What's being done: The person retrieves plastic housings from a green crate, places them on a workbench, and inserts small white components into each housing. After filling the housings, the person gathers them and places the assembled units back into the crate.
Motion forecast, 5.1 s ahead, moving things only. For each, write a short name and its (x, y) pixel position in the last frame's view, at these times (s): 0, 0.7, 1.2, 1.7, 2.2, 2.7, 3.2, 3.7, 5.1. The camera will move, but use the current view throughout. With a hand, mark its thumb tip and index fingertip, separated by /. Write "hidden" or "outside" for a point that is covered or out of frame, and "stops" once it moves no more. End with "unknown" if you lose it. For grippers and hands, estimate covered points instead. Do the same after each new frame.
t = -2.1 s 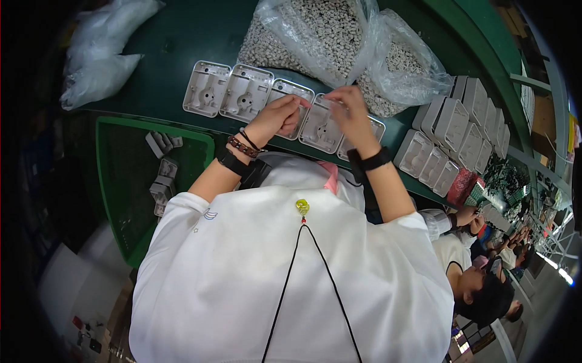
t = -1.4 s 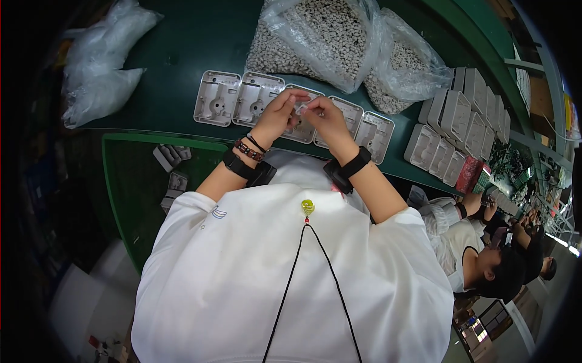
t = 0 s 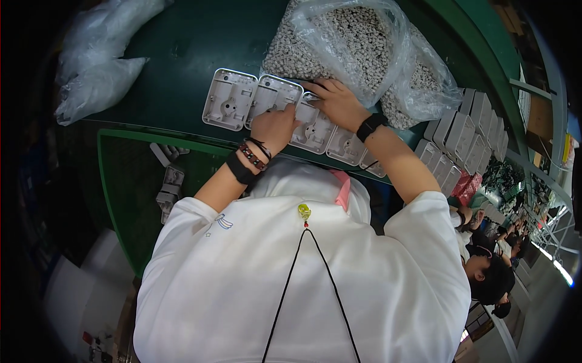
left hand: (298, 123)/(288, 116) (260, 90)/(281, 104) (261, 93)/(279, 106) (266, 105)/(266, 111) (257, 109)/(252, 101) (255, 108)/(252, 102) (256, 108)/(253, 102) (222, 74)/(249, 82) (214, 91)/(205, 85)
right hand: (319, 105)/(314, 103) (267, 129)/(269, 115) (266, 125)/(272, 116) (270, 108)/(273, 102) (277, 81)/(276, 81) (282, 87)/(280, 85) (280, 87)/(278, 86) (256, 93)/(250, 87) (232, 77)/(231, 75)

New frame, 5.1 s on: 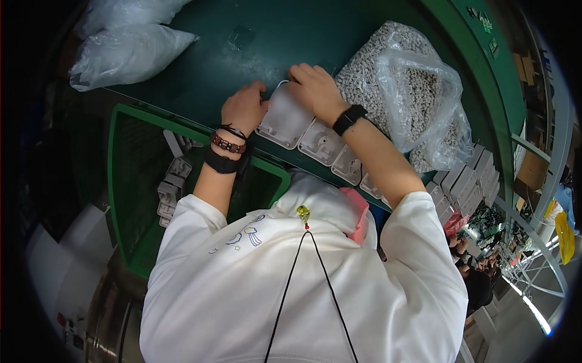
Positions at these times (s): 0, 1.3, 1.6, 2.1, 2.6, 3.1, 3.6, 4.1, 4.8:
white plastic housing: (285, 115) (299, 118) (299, 118) (281, 112) (276, 107) (277, 110) (327, 142) (345, 155) (347, 156)
white plastic housing: (350, 163) (350, 163) (350, 163) (350, 163) (350, 163) (350, 163) (350, 163) (387, 182) (427, 204)
white plastic housing: (371, 183) (371, 183) (371, 183) (371, 183) (386, 175) (432, 217) (441, 214) (446, 218) (446, 218)
white plastic housing: (407, 202) (407, 202) (407, 202) (402, 190) (405, 187) (443, 231) (452, 225) stops
left hand: (268, 97)/(259, 88) (381, 200)/(392, 166) (326, 129)/(328, 103) (272, 107)/(259, 88) (274, 105)/(255, 82) (278, 112)/(257, 86) (318, 144)/(307, 117) (332, 154)/(324, 135) unknown
right hand: (295, 91)/(294, 89) (367, 145)/(352, 146) (467, 153)/(462, 143) (388, 178)/(393, 176) (387, 175)/(393, 174) (432, 218)/(435, 218) (442, 213)/(448, 215) (396, 184)/(405, 181) (432, 204)/(438, 198)

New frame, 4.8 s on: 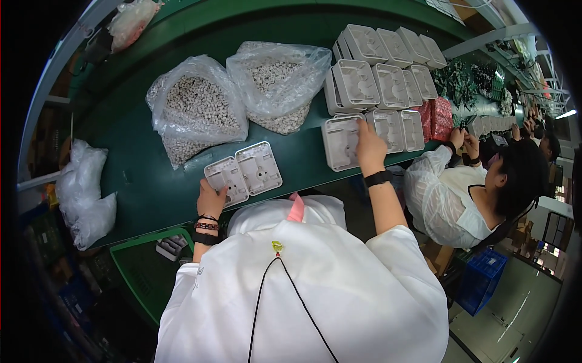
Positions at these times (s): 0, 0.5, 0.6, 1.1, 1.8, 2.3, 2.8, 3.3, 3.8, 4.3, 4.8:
white plastic housing: (226, 181) (226, 181) (229, 181) (240, 176) (415, 73) (405, 84) hidden hidden hidden hidden hidden
white plastic housing: (258, 168) (258, 168) (258, 168) (278, 158) (453, 77) (426, 75) hidden hidden hidden hidden hidden
white plastic housing: (344, 142) (354, 137) stops
white plastic housing: hidden hidden hidden hidden hidden hidden (212, 305) (212, 305) (210, 305) (204, 305) (195, 314)
white plastic housing: hidden hidden hidden hidden hidden hidden (204, 298) (204, 298) (204, 298) (204, 297) (193, 305)
white plastic housing: hidden hidden hidden hidden hidden hidden (196, 286) (196, 286) (196, 286) (199, 290) (197, 300)
white plastic housing: hidden hidden hidden hidden hidden hidden (195, 276) (195, 276) (195, 276) (198, 282) (190, 292)
white plastic housing: hidden hidden hidden hidden hidden hidden (190, 264) (190, 264) (197, 256) (199, 268) (189, 279)
right hand: (359, 135)/(358, 124) (365, 125)/(365, 119) (345, 128)/(344, 123) (256, 170)/(261, 167) (431, 74)/(432, 76) (419, 80)/(420, 82) (297, 77)/(298, 65) (179, 270)/(178, 261) (191, 258)/(194, 254) (188, 267)/(189, 267) (173, 282)/(174, 281)

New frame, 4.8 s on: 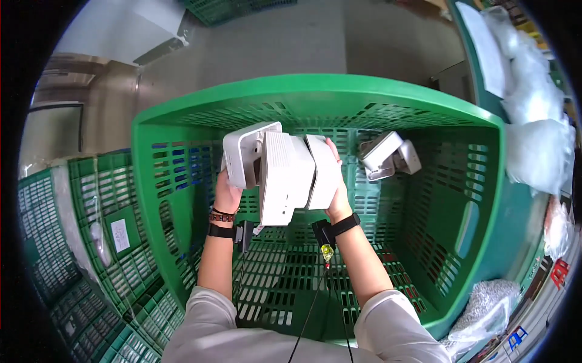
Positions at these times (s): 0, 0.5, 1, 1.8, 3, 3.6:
white plastic housing: (242, 156) (274, 239) (454, 344) (454, 323) (450, 254) (472, 278)
white plastic housing: (259, 152) (304, 224) (453, 331) (446, 318) (433, 285) (433, 285)
white plastic housing: (277, 178) (343, 271) (430, 355) (435, 333) (425, 327) (425, 327)
white plastic housing: (301, 172) (376, 277) (438, 362) (422, 340) (407, 340) (407, 340)
white plastic housing: (322, 172) (396, 274) (443, 362) (418, 355) (400, 347) (410, 359)
left hand: (224, 167)/(238, 156) (237, 229)/(263, 204) (444, 344)/(451, 324) (442, 330)/(459, 311) (465, 245)/(469, 232) (484, 270)/(486, 272)
right hand: (342, 157)/(329, 138) (429, 272)/(413, 233) (452, 357)/(459, 337) (422, 354)/(423, 343) (387, 353)/(385, 349) (413, 354)/(413, 352)

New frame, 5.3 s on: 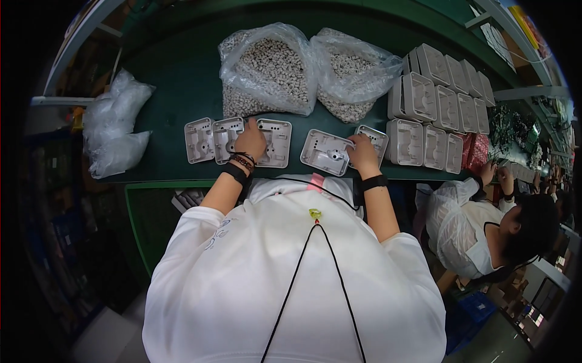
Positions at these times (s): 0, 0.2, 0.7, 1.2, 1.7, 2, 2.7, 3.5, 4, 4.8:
white plastic housing: (199, 140) (199, 140) (199, 140) (200, 141) (228, 140) (237, 140) stops
white plastic housing: (228, 140) (228, 141) (230, 137) (269, 149) stops
white plastic housing: (273, 143) (270, 147) (305, 150) stops
white plastic housing: (326, 152) (324, 144) (340, 143) stops
white plastic housing: (372, 145) (372, 145) (366, 148) (345, 146) (367, 153) (374, 150) stops
white plastic housing: hidden hidden hidden hidden hidden hidden (169, 220) (197, 211) (156, 221) (232, 135)
white plastic housing: hidden hidden hidden hidden hidden hidden (193, 199) (193, 199) (193, 199) (220, 198)
left hand: (259, 135)/(256, 123) (255, 134)/(252, 122) (242, 141)/(233, 125) (203, 147)/(180, 141) (222, 150)/(213, 141) (231, 151)/(219, 138) (199, 231)/(184, 231) (201, 220)/(195, 221) (163, 222)/(150, 207) (216, 201)/(219, 203)
right hand: (349, 148)/(351, 139) (347, 145)/(349, 139) (368, 141)/(369, 133) (331, 149)/(335, 128) (348, 154)/(352, 136) (356, 151)/(363, 133) (314, 171)/(300, 152) (258, 187)/(250, 184) (164, 231)/(143, 213) (232, 125)/(231, 116)

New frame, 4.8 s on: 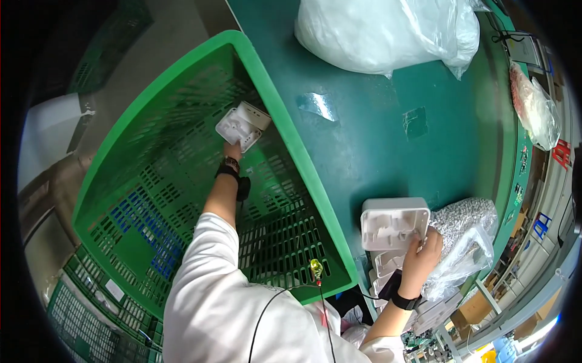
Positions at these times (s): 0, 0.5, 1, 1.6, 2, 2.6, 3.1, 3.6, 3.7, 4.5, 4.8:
white plastic housing: (238, 129) (199, 165) (434, 171) (410, 159) (445, 181) (451, 188) stops
white plastic housing: (256, 115) (256, 115) (256, 115) (215, 148) (167, 196) (397, 140) (430, 188) stops
left hand: (238, 136)/(234, 136) (216, 185)/(217, 171) (245, 145)/(233, 128) (226, 118)/(222, 110) (126, 191)/(127, 171) (405, 104)/(410, 102) (450, 250)/(455, 246) (448, 244)/(458, 229) (456, 245)/(465, 229) (468, 235)/(466, 223) (439, 326)/(426, 325)
right hand: (414, 237)/(422, 232) (358, 275)/(415, 243) (468, 191)/(488, 178) (442, 163)/(453, 152) (454, 186)/(475, 179) (403, 322)/(407, 314) (393, 321)/(400, 314) (393, 318)/(402, 312) (394, 316)/(403, 311) (387, 317)/(397, 312) (421, 337)/(435, 333)

